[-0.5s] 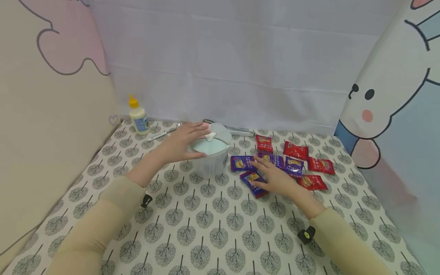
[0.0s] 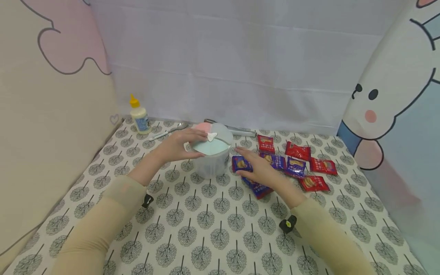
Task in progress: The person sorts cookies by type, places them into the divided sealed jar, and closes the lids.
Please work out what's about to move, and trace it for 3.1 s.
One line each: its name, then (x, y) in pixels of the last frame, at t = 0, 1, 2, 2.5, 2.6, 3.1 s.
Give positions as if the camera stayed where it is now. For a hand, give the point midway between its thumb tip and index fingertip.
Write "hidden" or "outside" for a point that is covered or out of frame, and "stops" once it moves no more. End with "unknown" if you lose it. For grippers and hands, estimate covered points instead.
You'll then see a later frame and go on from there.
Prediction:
mint green hinged jar lid: (210, 146) (211, 143) (211, 132) stops
left hand: (203, 149) (204, 146) (197, 131) stops
right hand: (235, 160) (223, 149) (252, 175) (253, 185) (253, 185) (257, 177)

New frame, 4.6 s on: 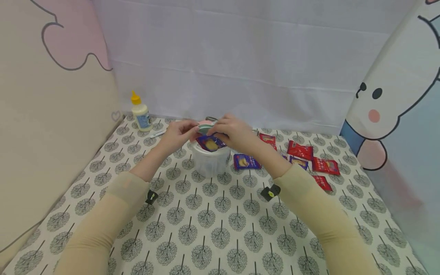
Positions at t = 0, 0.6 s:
right hand: (211, 135) (219, 131)

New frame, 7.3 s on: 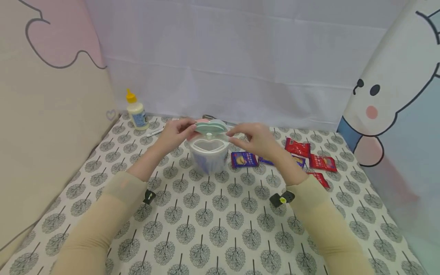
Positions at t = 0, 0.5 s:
right hand: (227, 138) (246, 150)

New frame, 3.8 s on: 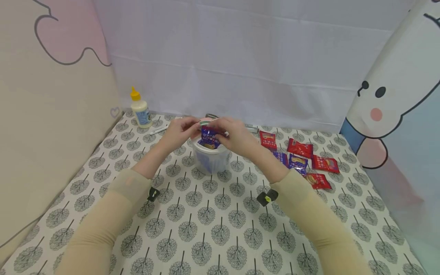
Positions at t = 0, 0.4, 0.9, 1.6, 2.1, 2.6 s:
purple cookie packet: (210, 137) (207, 143) (206, 144) (206, 143) (205, 145) (207, 152)
right hand: (210, 132) (208, 143) (209, 141) (211, 151) (205, 146) (215, 144)

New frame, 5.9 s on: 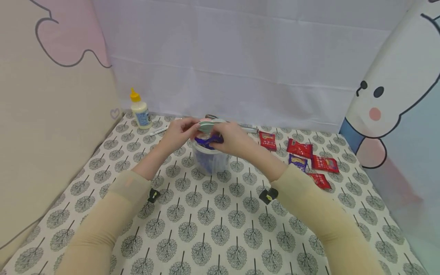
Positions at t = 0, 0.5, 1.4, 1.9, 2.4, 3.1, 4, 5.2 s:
right hand: (209, 141) (206, 139) (209, 133) (211, 135) (205, 141) (209, 142) (211, 147) (295, 160)

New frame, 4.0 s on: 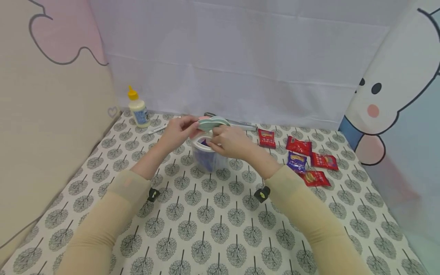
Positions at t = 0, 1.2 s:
right hand: (210, 145) (295, 158)

